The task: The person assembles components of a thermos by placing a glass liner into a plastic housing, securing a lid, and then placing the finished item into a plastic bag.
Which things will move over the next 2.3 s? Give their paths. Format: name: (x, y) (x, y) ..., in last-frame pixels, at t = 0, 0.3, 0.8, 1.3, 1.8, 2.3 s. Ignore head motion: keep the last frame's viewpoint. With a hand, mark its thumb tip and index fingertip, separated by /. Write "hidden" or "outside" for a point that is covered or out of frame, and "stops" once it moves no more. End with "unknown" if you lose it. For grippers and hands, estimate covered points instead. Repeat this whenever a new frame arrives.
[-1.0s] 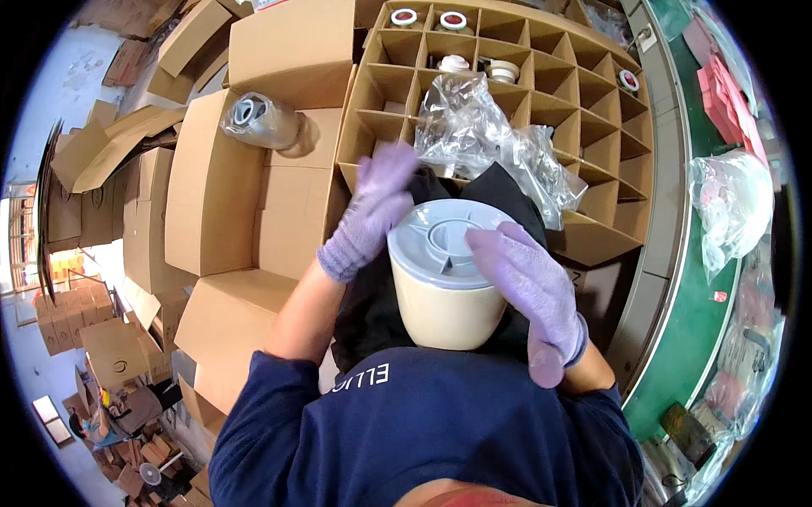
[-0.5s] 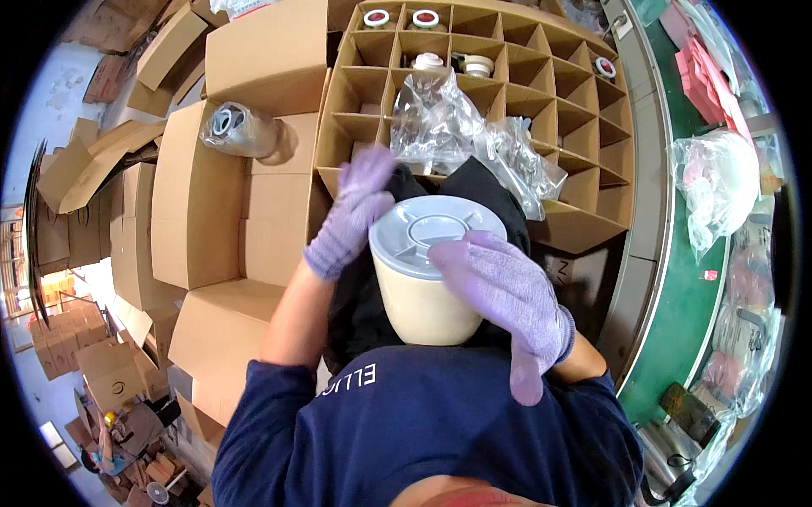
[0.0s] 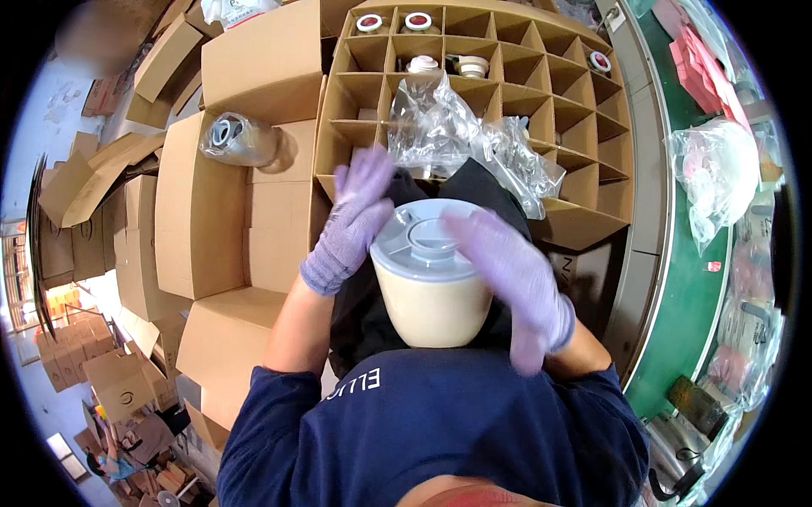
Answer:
cream thermos with gray base: (433, 273) (435, 273) (453, 265) (449, 358) (416, 298) (421, 280)
clear plastic bag: (454, 137) (454, 137) (454, 137) (454, 137) (441, 137) (445, 152)
left hand: (392, 218)/(404, 172) (400, 231)/(424, 179) (414, 243)/(431, 177) (446, 272)/(447, 269) (355, 306)/(362, 303) (403, 163)/(397, 121)
right hand: (526, 339)/(470, 210) (533, 300)/(477, 198) (491, 231)/(459, 188) (500, 381)/(494, 363) (447, 191)/(468, 147) (467, 128)/(440, 101)

